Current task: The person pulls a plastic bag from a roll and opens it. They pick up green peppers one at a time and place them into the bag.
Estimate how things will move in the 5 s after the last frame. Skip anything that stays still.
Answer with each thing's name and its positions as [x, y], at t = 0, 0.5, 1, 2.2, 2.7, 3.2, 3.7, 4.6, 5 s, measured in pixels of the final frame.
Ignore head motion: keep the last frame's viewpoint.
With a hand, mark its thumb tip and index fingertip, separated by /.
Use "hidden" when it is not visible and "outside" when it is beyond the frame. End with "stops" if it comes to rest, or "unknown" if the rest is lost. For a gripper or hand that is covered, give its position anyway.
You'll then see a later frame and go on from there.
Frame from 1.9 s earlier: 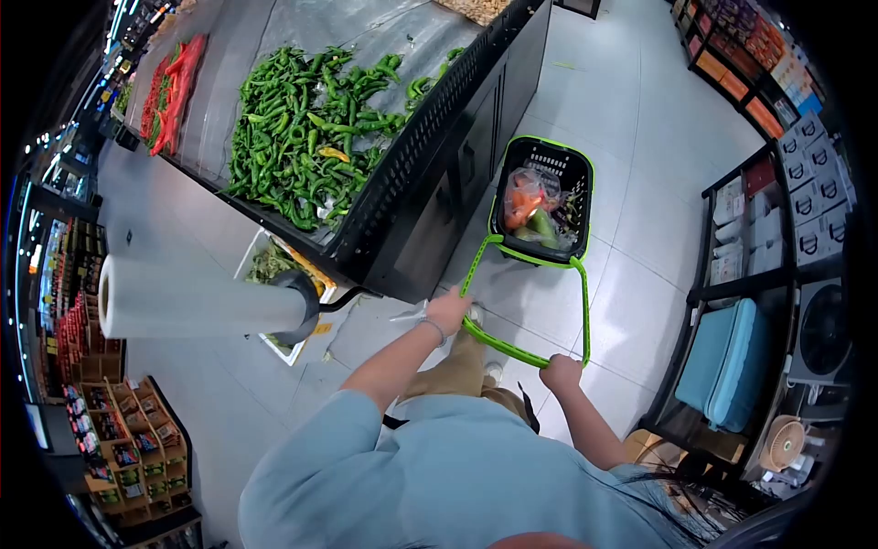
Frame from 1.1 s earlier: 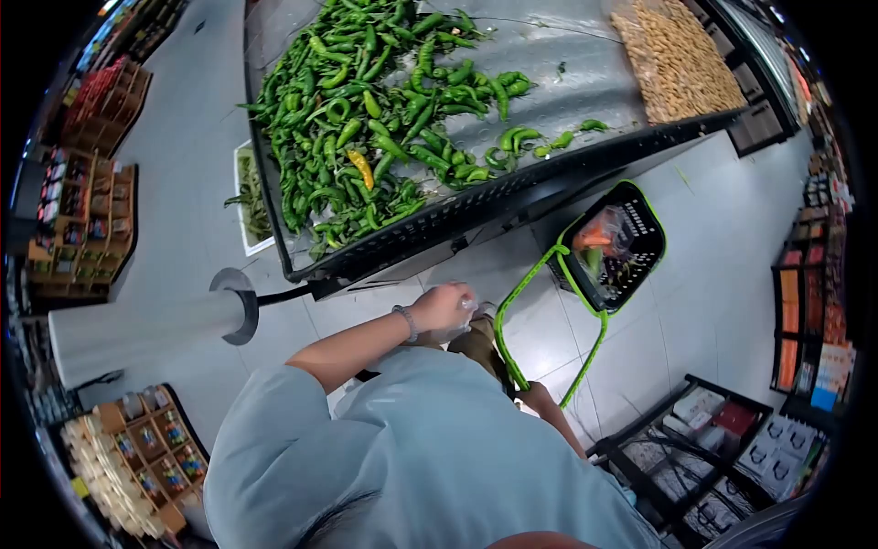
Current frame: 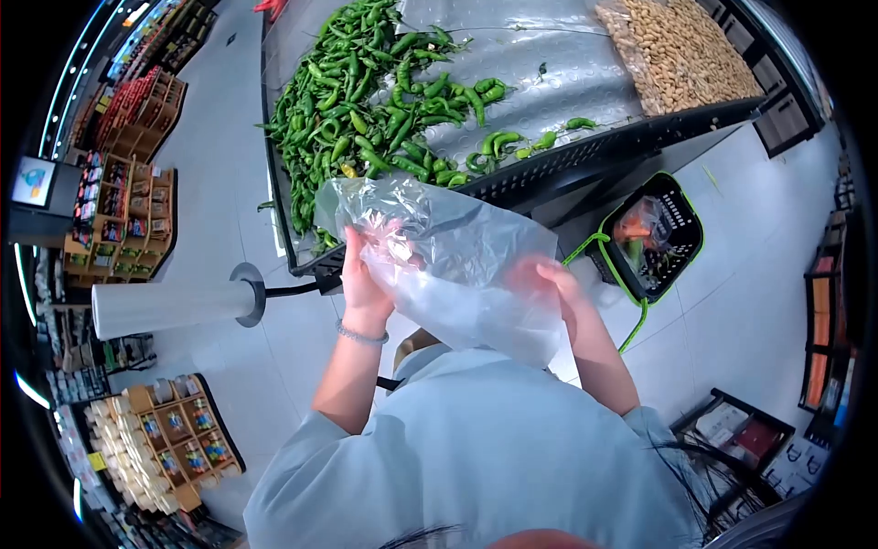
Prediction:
clear plastic bag: [450, 264] [422, 236] [388, 234] [406, 250] [415, 242] [421, 235] [419, 227] [515, 291] [835, 320]
left hand: [340, 231]/[377, 217] [302, 188]/[268, 176] [435, 291]/[429, 283] [435, 299]/[431, 293] [447, 287]/[440, 279] [452, 289]/[442, 277] [470, 290]/[460, 286] [472, 254]/[468, 252] [783, 382]/[803, 379]
right hand: [534, 272]/[516, 266] [526, 274]/[530, 260] [455, 285]/[458, 285] [439, 313]/[438, 306] [453, 314]/[450, 297] [462, 312]/[470, 295] [478, 312]/[506, 311] [576, 320]/[586, 303] unknown

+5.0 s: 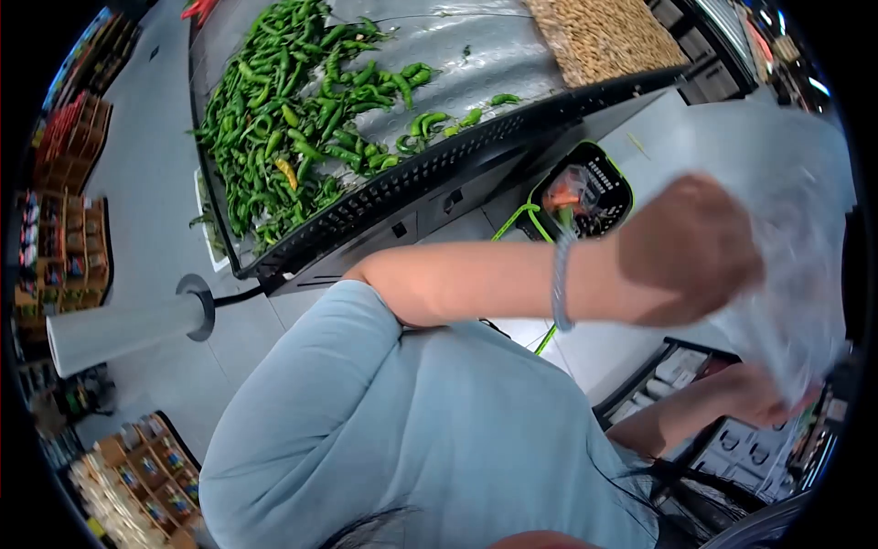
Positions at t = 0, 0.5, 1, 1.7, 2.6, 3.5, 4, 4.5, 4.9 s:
clear plastic bag: [775, 233] [830, 249] [522, 266] [506, 124] outside [522, 25] [510, 68] [516, 76] [516, 77]
slim dark green pepper: hidden hidden hidden hidden hidden hidden [230, 114] [241, 95] [235, 91]
left hand: [735, 282]/[753, 276] [761, 328]/[774, 326] [529, 243]/[527, 243] [189, 281]/[180, 271] unknown
right hand: [790, 371]/[814, 357] [799, 386]/[819, 387] [555, 284]/[551, 271] [589, 101]/[585, 107] outside/[459, 2] [515, 17]/[517, 4] [474, 96]/[469, 87] stops

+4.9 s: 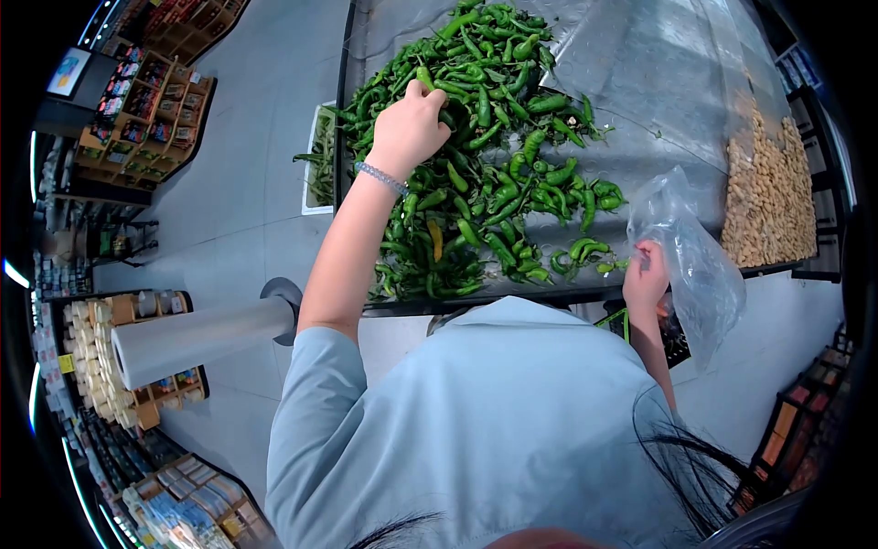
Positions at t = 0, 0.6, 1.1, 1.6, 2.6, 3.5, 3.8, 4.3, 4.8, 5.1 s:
clear plastic bag: [689, 264] [690, 259] [686, 259] [686, 261] [686, 262] [687, 259] [685, 259] [675, 243] [678, 248] [678, 252]
slim dark green pepper: [413, 125] [405, 118] [413, 166] hidden hidden hidden hidden hidden hidden hidden
short green pepper: hidden hidden hidden [399, 150] [410, 119] hidden hidden hidden hidden hidden
long light green pepper: [425, 78] [425, 78] [425, 78] [425, 78] [425, 78] [425, 78] [425, 78] [409, 78] [421, 84] [422, 153]
left hand: [440, 125]/[439, 103] [450, 111]/[414, 114] [414, 119]/[410, 141] [424, 159]/[393, 158] [413, 125]/[415, 113] [489, 153]/[467, 136] [514, 147]/[498, 138] [426, 78]/[405, 85] [405, 70]/[412, 67] [401, 128]/[417, 113]

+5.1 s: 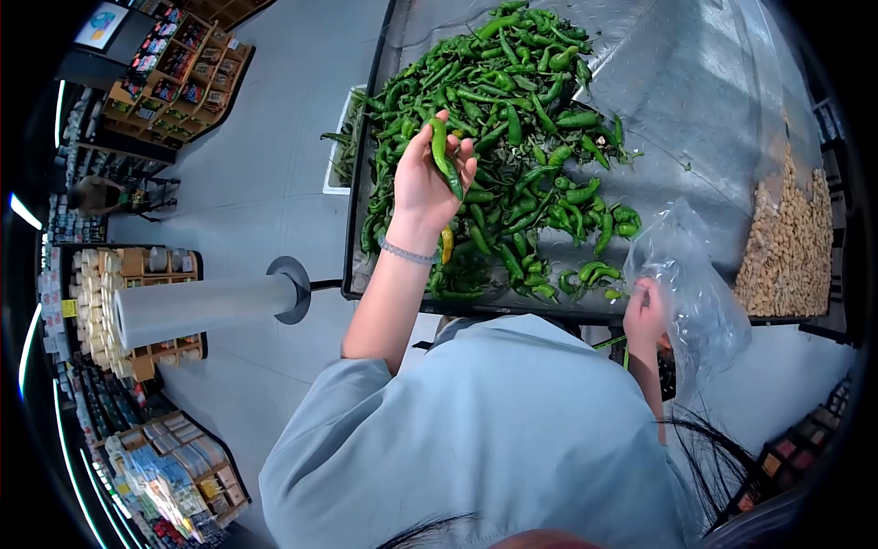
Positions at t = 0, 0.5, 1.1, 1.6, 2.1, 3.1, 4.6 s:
long light green pepper: [443, 154] [431, 173] [470, 184] stops
large thick green pepper: [497, 26] [497, 26] [497, 26] outside [479, 69] [522, 88] [522, 88]
left hand: [424, 126]/[442, 112] [422, 157]/[449, 148] [473, 15]/[459, 19] outside [475, 50]/[489, 57] [551, 18]/[524, 20] [520, 52]/[518, 36]

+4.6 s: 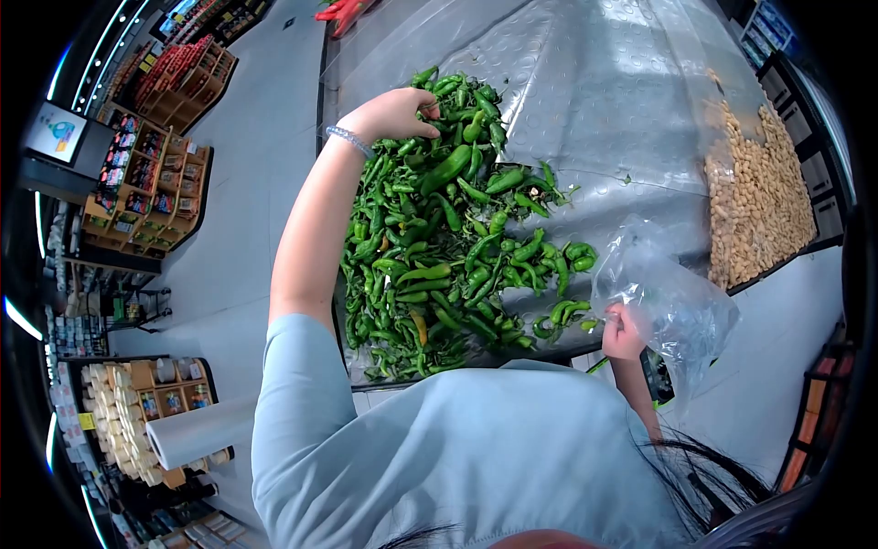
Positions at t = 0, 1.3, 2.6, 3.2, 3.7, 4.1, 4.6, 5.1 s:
clear plastic bag: [667, 302] [661, 303] [605, 363] [639, 352] [623, 322] [619, 316] [621, 314] [653, 315]
small curved green pepper: [428, 115] [458, 213] hidden hidden hidden hidden hidden hidden
stubby green pepper: hidden hidden hidden hidden [506, 217] [469, 213] hidden hidden
left hand: [435, 133]/[430, 116] [407, 197]/[447, 176] [648, 387]/[663, 369] [608, 342]/[620, 327] [511, 225]/[496, 211] [454, 205]/[473, 189] [525, 217]/[532, 204] [520, 187]/[518, 172]
right hand: [612, 317]/[609, 312] [613, 313]/[610, 311] [649, 379]/[636, 395] [717, 351]/[696, 363] [686, 312]/[673, 316] [676, 300]/[664, 308] [680, 304]/[668, 309] [743, 301]/[725, 308]

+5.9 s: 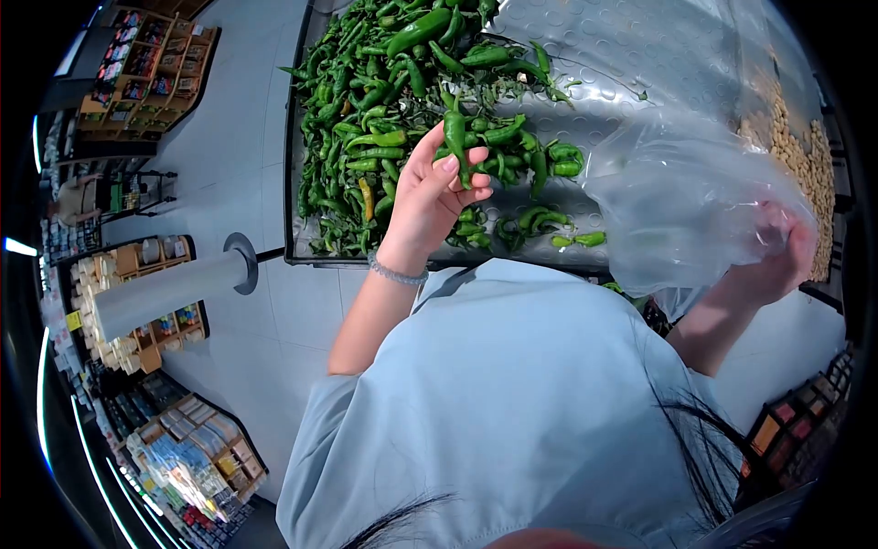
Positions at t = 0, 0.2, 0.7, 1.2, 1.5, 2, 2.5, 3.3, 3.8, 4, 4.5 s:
clear plastic bag: [691, 213] [667, 220] [679, 243] [610, 231] [641, 202] [660, 192] [603, 159] stops
long light green pepper: [377, 139] [377, 139] [377, 139] [377, 139] [377, 139] [377, 139] [377, 139] [377, 139] [377, 139] [381, 144] [396, 195]
tapered green pepper with stem: [457, 141] [457, 149] [663, 236] hidden hidden hidden hidden hidden hidden hidden hidden
left hand: [448, 157]/[455, 124] [453, 165]/[463, 133] [648, 261]/[650, 234] [362, 210]/[348, 202] [352, 245]/[335, 230] [329, 222]/[323, 209] [307, 172]/[305, 155] [330, 161]/[333, 140] [352, 144]/[341, 119] [377, 163]/[364, 141] [374, 119]/[362, 117]
right hand: [797, 236]/[775, 222] [762, 200]/[738, 205] [758, 227]/[735, 228] [759, 233]/[751, 201] [758, 231]/[772, 208] [719, 192]/[789, 203] [616, 224]/[665, 214] [554, 246]/[549, 243] stops

